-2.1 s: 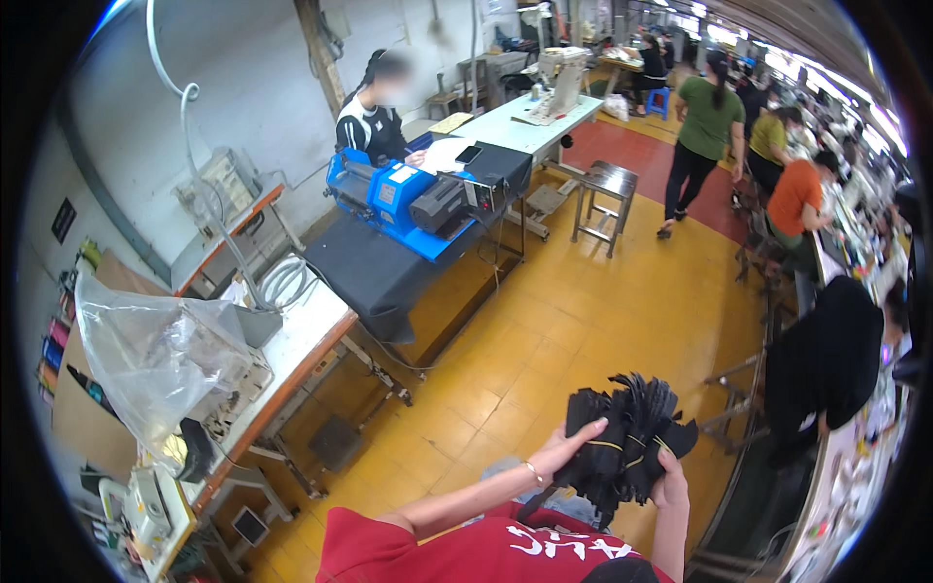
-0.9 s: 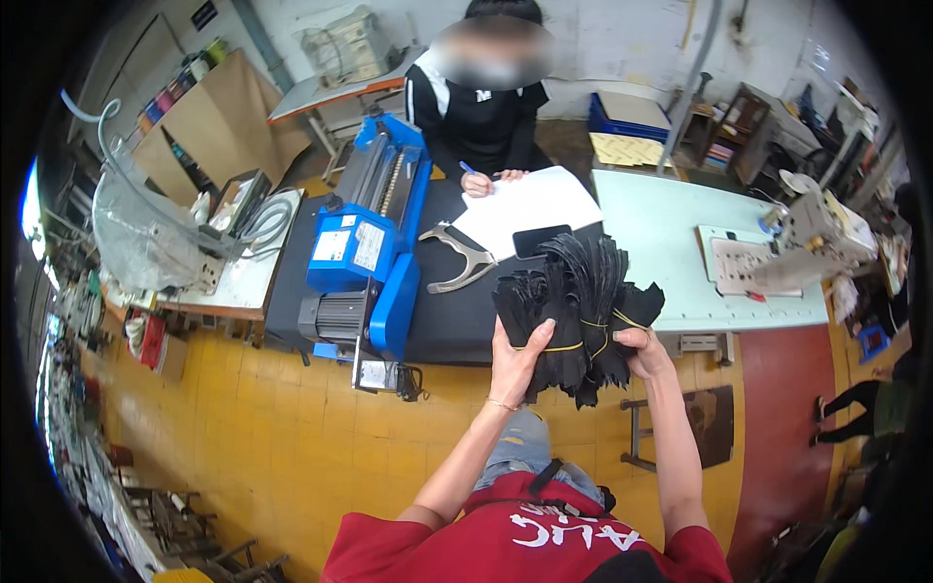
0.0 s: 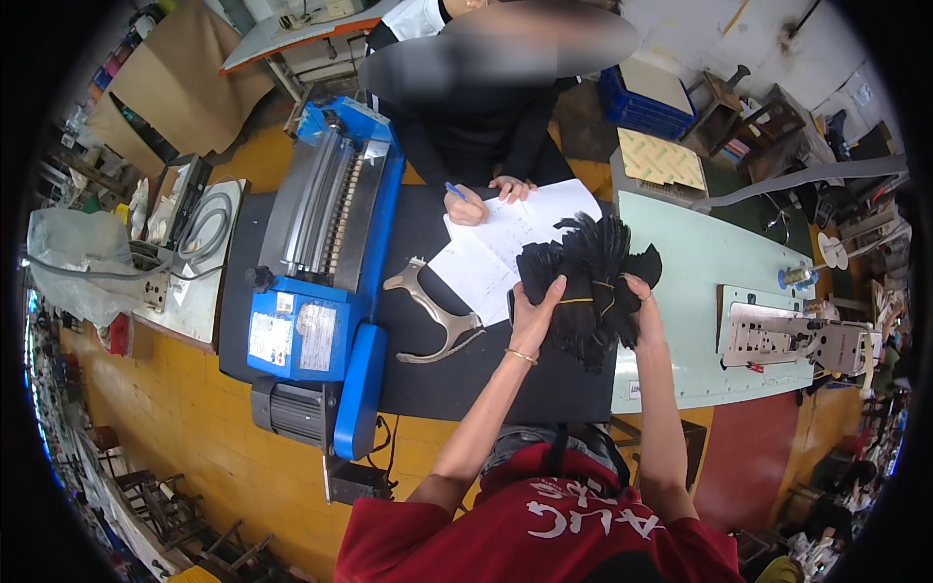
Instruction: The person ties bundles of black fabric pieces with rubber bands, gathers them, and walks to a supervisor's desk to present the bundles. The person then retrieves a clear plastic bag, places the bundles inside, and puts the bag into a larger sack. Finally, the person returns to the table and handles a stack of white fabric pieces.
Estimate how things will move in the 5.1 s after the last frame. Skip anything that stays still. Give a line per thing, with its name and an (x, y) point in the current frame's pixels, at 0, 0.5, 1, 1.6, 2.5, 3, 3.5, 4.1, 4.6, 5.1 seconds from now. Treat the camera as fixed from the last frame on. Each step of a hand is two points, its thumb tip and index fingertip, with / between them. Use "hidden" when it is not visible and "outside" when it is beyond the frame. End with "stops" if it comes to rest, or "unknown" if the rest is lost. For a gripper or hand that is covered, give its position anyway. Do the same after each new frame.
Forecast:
bunch of black fabric bundles: (588, 287) (593, 282) (593, 295) (587, 302) (593, 307) (604, 325) (607, 326) (596, 321) (241, 461) (461, 359)
left hand: (561, 276)/(538, 278) (553, 282)/(540, 273) (549, 290)/(565, 294) (539, 295)/(559, 295) (547, 306)/(566, 312) (565, 319)/(580, 324) (565, 319)/(581, 324) (556, 315)/(573, 322) (280, 522)/(247, 463) (432, 419)/(401, 366)
right hand: (630, 279)/(618, 273) (629, 277)/(613, 271) (624, 291)/(619, 280) (617, 289)/(612, 283) (614, 305)/(618, 289) (629, 321)/(631, 309) (630, 321)/(632, 309) (622, 319)/(624, 305) outside/(174, 424) (508, 378)/(469, 297)

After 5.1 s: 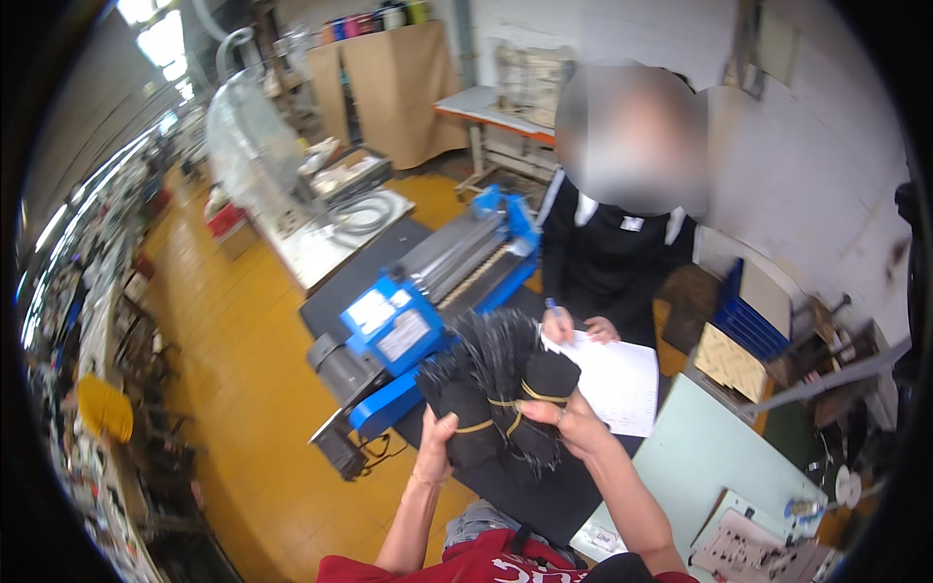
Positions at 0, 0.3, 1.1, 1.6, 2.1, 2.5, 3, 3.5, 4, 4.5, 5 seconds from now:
bunch of black fabric bundles: (499, 394) (589, 440) (588, 460) (582, 462) (585, 461) (581, 461) (584, 461) (585, 463) (586, 464) (584, 465) (587, 456)
left hand: (452, 418)/(452, 384) (553, 440)/(545, 412) (542, 432)/(547, 425) (537, 432)/(538, 433) stops
right hand: (523, 409)/(529, 359) (614, 452)/(614, 436) (616, 470)/(610, 455) (613, 472)/(608, 456) (614, 471)/(609, 456) (615, 468)/(607, 453) (616, 471)/(610, 456) (615, 472)/(609, 458) (613, 474)/(611, 460) (615, 475)/(612, 460) (626, 466)/(615, 455)

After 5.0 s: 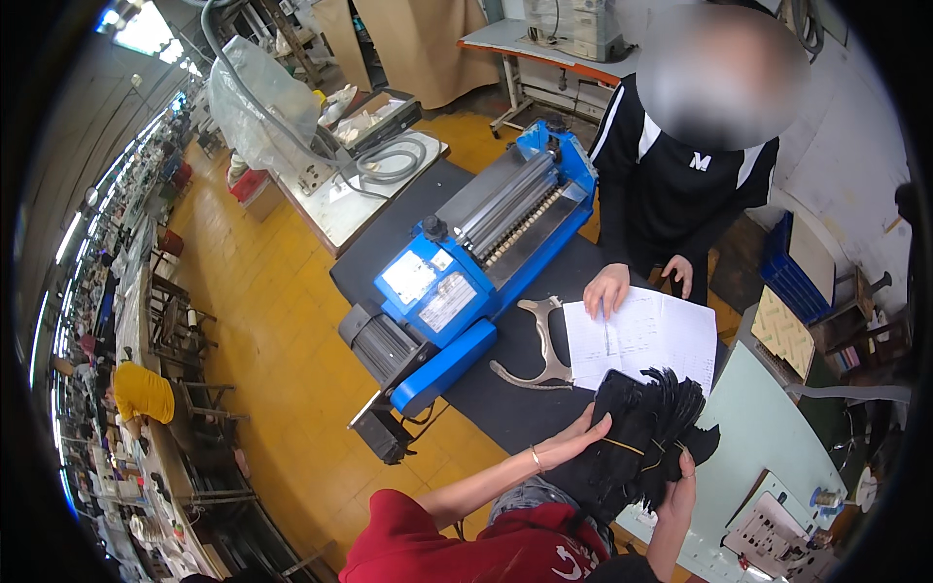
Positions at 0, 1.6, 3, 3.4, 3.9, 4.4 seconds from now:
bunch of black fabric bundles: (646, 440) outside (165, 318) (168, 236) (216, 150) (269, 123)
left hand: (614, 415)/(593, 401) (497, 561)/(476, 512) (190, 348)/(196, 348) (186, 257)/(193, 256) (225, 165)/(231, 163) (280, 142)/(288, 143)
right hand: (684, 453)/(672, 437) (592, 525)/(561, 503) (194, 304)/(201, 316) (200, 229)/(204, 237) (242, 148)/(245, 153) (290, 133)/(302, 147)

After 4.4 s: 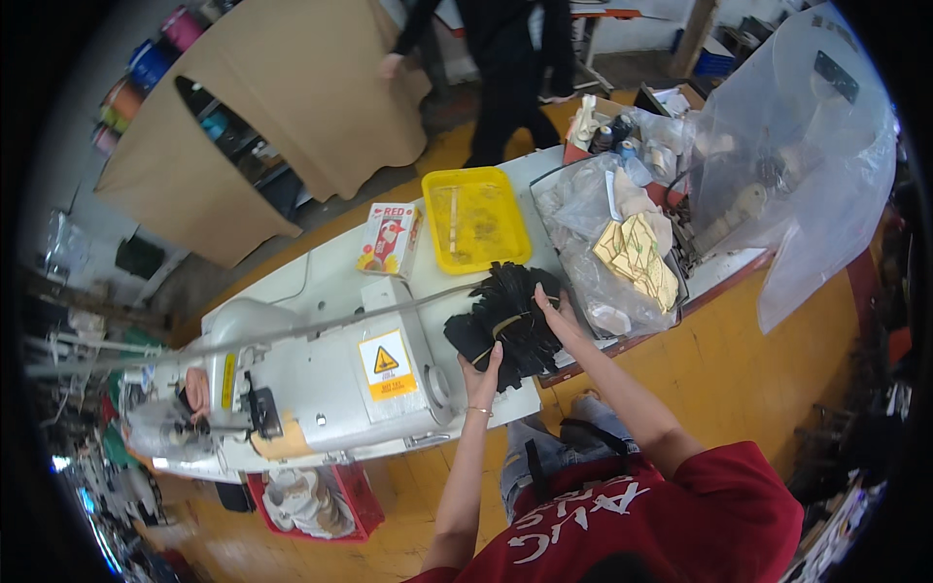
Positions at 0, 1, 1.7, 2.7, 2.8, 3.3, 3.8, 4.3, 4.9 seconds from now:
bunch of black fabric bundles: (504, 324) (475, 425) hidden hidden hidden hidden hidden hidden hidden
left hand: (500, 344)/(466, 345) (487, 485)/(486, 483) outside (235, 568)/(235, 567) (208, 546)/(208, 545) (168, 508)/(167, 507) (149, 475)/(143, 466) (137, 471)/(143, 471) (130, 454)/(134, 455)
right hand: (538, 288)/(554, 288) (458, 493)/(441, 491) outside (217, 541)/(212, 531) (213, 529)/(212, 519) (154, 475)/(151, 467) (154, 487)/(156, 481) (131, 468)/(133, 458) (128, 470)/(124, 462)

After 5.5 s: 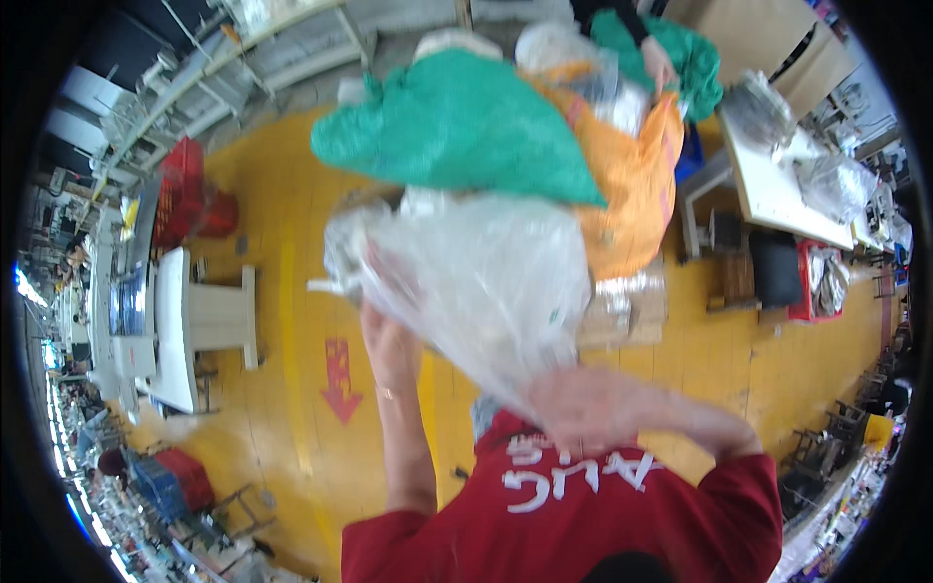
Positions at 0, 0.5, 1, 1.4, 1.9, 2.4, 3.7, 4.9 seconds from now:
large stuffed translucent plastic bag: (488, 291) (518, 304) (529, 281) (525, 291) (514, 330) (482, 325) (495, 286) (521, 283)
left hand: (405, 308)/(378, 253) (420, 367)/(404, 316) (432, 367)/(418, 330) (448, 349)/(412, 276) (449, 375)/(457, 281) (377, 336)/(364, 258) (525, 339)/(486, 297) (532, 280)/(462, 244)
right hand: (556, 443)/(547, 428) (622, 103)/(639, 73) (636, 191)/(658, 165) (610, 186)/(610, 158) (616, 262)/(603, 236) (548, 317)/(560, 290) (540, 277)/(550, 271) (761, 429)/(760, 414)

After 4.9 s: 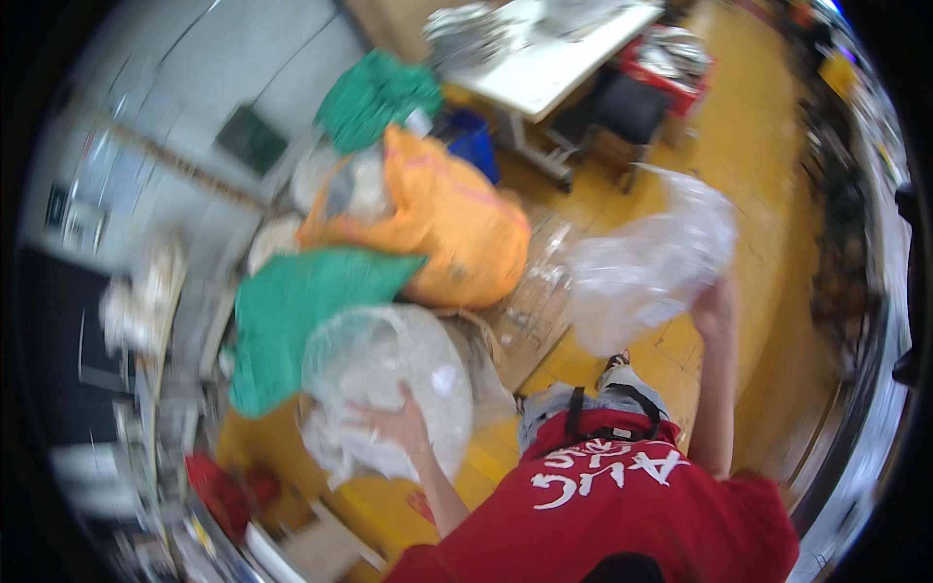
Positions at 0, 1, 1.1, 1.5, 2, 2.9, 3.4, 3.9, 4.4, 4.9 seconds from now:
large stuffed translucent plastic bag: (391, 391) (415, 364) (411, 370) (421, 364) hidden hidden hidden hidden hidden hidden
small clear plastic bag: (652, 265) (618, 340) (607, 342) (639, 314) (781, 258) (802, 115) (792, 65) (756, 7) outside outside
left hand: (406, 375)/(347, 399) (413, 294)/(409, 303) (407, 298)/(401, 304) (440, 322)/(431, 298) (736, 216)/(731, 222) (782, 73)/(774, 82) (789, 61)/(782, 58) outside outside outside
right hand: (716, 256)/(701, 245) (680, 318)/(663, 311) (677, 317)/(659, 309) (700, 297)/(678, 289) (838, 282)/(830, 291) (834, 147)/(826, 141) (800, 53)/(795, 58) (763, 9)/(763, 9) outside outside

